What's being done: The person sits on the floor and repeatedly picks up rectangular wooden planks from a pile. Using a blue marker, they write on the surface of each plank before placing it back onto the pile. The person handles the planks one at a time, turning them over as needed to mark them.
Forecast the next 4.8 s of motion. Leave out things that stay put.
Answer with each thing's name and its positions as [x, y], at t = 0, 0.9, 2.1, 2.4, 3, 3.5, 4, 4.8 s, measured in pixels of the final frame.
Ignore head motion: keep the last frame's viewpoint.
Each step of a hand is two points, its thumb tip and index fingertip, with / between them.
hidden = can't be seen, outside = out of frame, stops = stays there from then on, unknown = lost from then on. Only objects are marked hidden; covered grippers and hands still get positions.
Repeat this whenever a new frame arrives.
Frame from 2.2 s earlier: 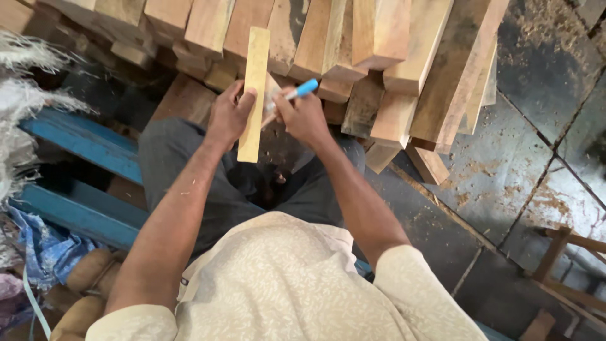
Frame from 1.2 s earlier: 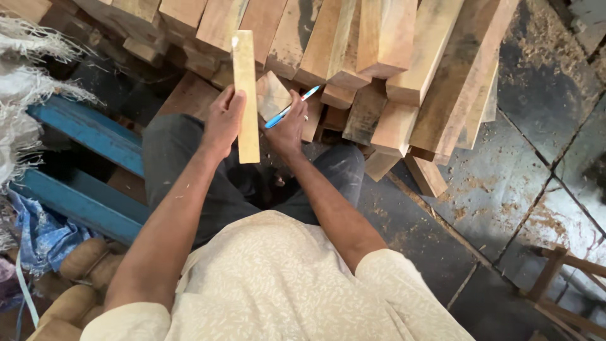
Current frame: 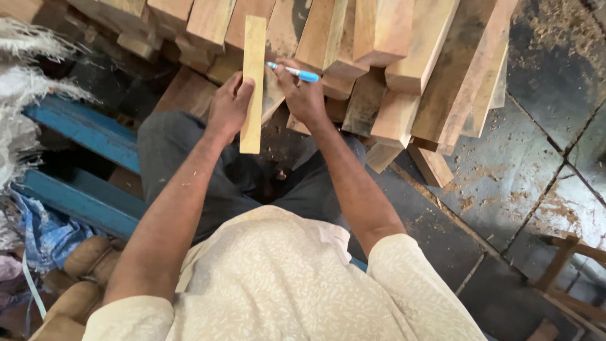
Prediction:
flat yellow wooden straightedge: [253, 84] [230, 79] [172, 78] [217, 97] [230, 98] stops
blue and white marker pen: [294, 71] [260, 172] [281, 101] [270, 115] [268, 114] [285, 85] [269, 83] [266, 110]
pale square wooden plank: [270, 95] [270, 95] [261, 86] [251, 104] [252, 102] [246, 99] stops
left hand: [250, 81]/[254, 76] [224, 76]/[235, 77] [160, 78]/[176, 67] [211, 94]/[222, 88] [226, 94]/[235, 89] stops
right hand: [278, 69]/[277, 61] [266, 180]/[256, 170] [242, 114]/[287, 84] [237, 125]/[265, 102] [236, 129]/[262, 105] [272, 79]/[268, 70] [256, 81]/[253, 74] [252, 111]/[251, 105]

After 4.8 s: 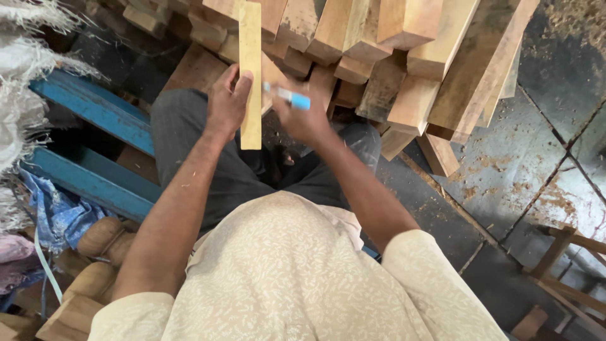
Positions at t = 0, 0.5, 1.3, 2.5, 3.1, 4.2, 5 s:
flat yellow wooden straightedge: [250, 76] [246, 79] [220, 69] [261, 62] stops
blue and white marker pen: [287, 96] [287, 37] [298, 83] [317, 48] [305, 50] [309, 53] [306, 72]
pale square wooden plank: [270, 80] [270, 80] [271, 75] [283, 74] stops
left hand: [248, 73]/[252, 68] [245, 73]/[248, 67] [216, 68]/[228, 63] [260, 58]/[265, 54] [261, 56]/[265, 56] [264, 57]/[265, 52] [263, 57]/[263, 51]
right hand: [273, 96]/[272, 89] [272, 42]/[272, 51] [260, 100]/[299, 68] [302, 42]/[297, 36] [288, 46]/[286, 38] [292, 44]/[288, 40] [287, 66]/[285, 72]

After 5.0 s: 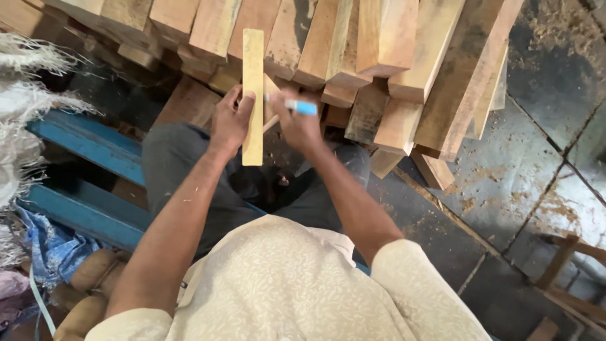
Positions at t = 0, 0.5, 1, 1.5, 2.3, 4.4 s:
flat yellow wooden straightedge: [253, 97] [178, 129] [136, 119] [106, 160] [124, 133] [166, 138]
blue and white marker pen: [292, 104] [285, 122] [290, 51] outside [287, 21] [309, 50]
pale square wooden plank: [270, 104] [270, 107] [254, 69] outside [291, 29] [291, 29]
orange-brown square wooden plank: [316, 41] [316, 41] [316, 41] hidden hidden [258, 92]
left hand: [251, 93]/[252, 88] [168, 126]/[179, 121] [121, 123]/[142, 114] [89, 160]/[107, 152] [110, 133]/[127, 131] [157, 139]/[173, 135]
right hand: [273, 100]/[272, 105] [254, 130]/[285, 110] [269, 3]/[261, 11] outside [273, 14]/[276, 5] [299, 66]/[315, 45]

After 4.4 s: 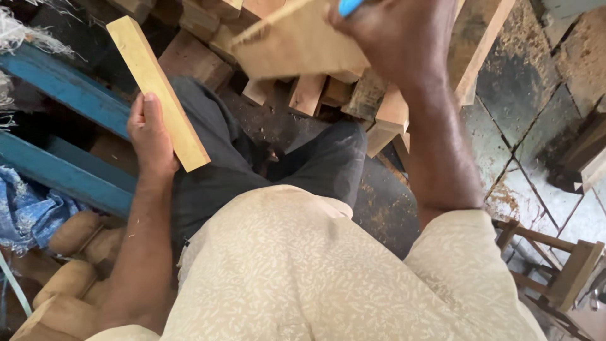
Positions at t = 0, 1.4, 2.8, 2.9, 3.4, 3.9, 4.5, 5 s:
flat yellow wooden straightedge: [158, 94] [252, 64] [257, 61] [258, 61] [249, 63] [223, 67] [250, 59] [252, 60]
blue and white marker pen: [348, 6] [299, 74] [298, 57] [298, 69] [300, 58] [286, 78] [288, 77] [299, 52]
orange-brown square wooden plank: [308, 38] [274, 71] [277, 71] [277, 71] [277, 71] [263, 66] [271, 64] [270, 67]
left hand: [149, 94]/[165, 92] [253, 61]/[257, 58] [258, 58]/[258, 52] [258, 60]/[258, 55] [249, 60]/[253, 56] [218, 65]/[226, 60] [249, 56]/[253, 51] [252, 58]/[253, 52]
right hand: [334, 22]/[356, 1] [275, 76]/[292, 67] [285, 52]/[285, 46] [282, 69]/[283, 63] [286, 97]/[286, 46] [247, 94]/[284, 64] [258, 96]/[284, 65] [290, 46]/[285, 35]

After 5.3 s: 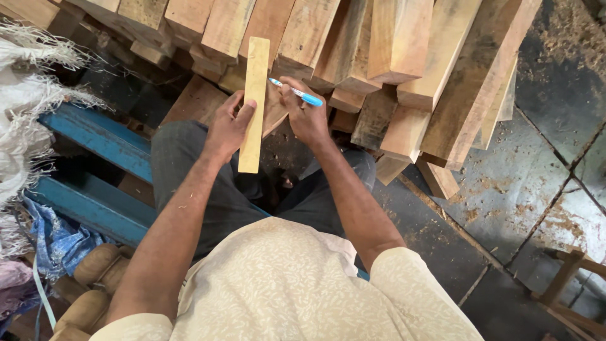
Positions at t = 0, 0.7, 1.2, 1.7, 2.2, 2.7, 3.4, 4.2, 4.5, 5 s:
flat yellow wooden straightedge: [254, 104] [256, 100] [230, 96] [146, 129] [146, 91] [185, 93] [253, 109] stops
blue and white marker pen: [296, 92] [296, 89] [268, 188] [249, 104] [291, 110] [282, 106] [287, 124] [312, 106] [294, 106] [288, 106]
orange-brown square wooden plank: [274, 111] [274, 111] [274, 111] [289, 111] [262, 107] [252, 89] [275, 110] [268, 114] stops
left hand: [254, 103]/[256, 97] [255, 99]/[256, 93] [224, 92]/[231, 87] [132, 122]/[148, 117] [135, 93]/[155, 89] [175, 94]/[189, 85] [250, 108]/[255, 103] [248, 109]/[251, 102] [248, 109]/[251, 101] [253, 112]/[253, 103]
right hand: [284, 89]/[283, 79] [282, 88]/[281, 78] [268, 189]/[261, 184] [257, 129]/[256, 114] [269, 141]/[289, 100] [244, 123]/[280, 94] [254, 134]/[286, 115] [303, 103]/[299, 93] [284, 103]/[282, 92] [276, 103]/[277, 93]

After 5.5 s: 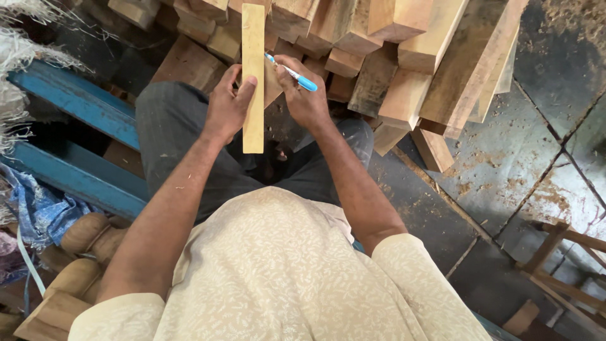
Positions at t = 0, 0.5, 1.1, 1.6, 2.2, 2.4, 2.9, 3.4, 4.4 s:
flat yellow wooden straightedge: [253, 79] [248, 77] [220, 81] [238, 74] [235, 73] [235, 73] [239, 69] [239, 69] [140, 65]
blue and white marker pen: [292, 72] [307, 114] [283, 86] [279, 85] [277, 84] [293, 75] [281, 61] [279, 67] [273, 55]
orange-brown square wooden plank: [272, 85] [272, 85] [253, 77] [258, 77] [257, 77] [258, 79] [258, 79] [258, 79] [235, 62]
left hand: [254, 79]/[249, 68] [246, 76]/[246, 69] [214, 79]/[223, 72] [235, 73]/[240, 65] [232, 70]/[233, 62] [233, 70]/[233, 62] [237, 68]/[237, 58] [238, 66]/[240, 59] [126, 65]/[142, 57]
right hand: [277, 69]/[277, 59] [286, 122]/[284, 103] [247, 108]/[281, 68] [253, 111]/[278, 69] [253, 109]/[275, 68] [282, 71]/[284, 56] [267, 59]/[267, 47] [264, 66]/[263, 59] [233, 85]/[267, 38]

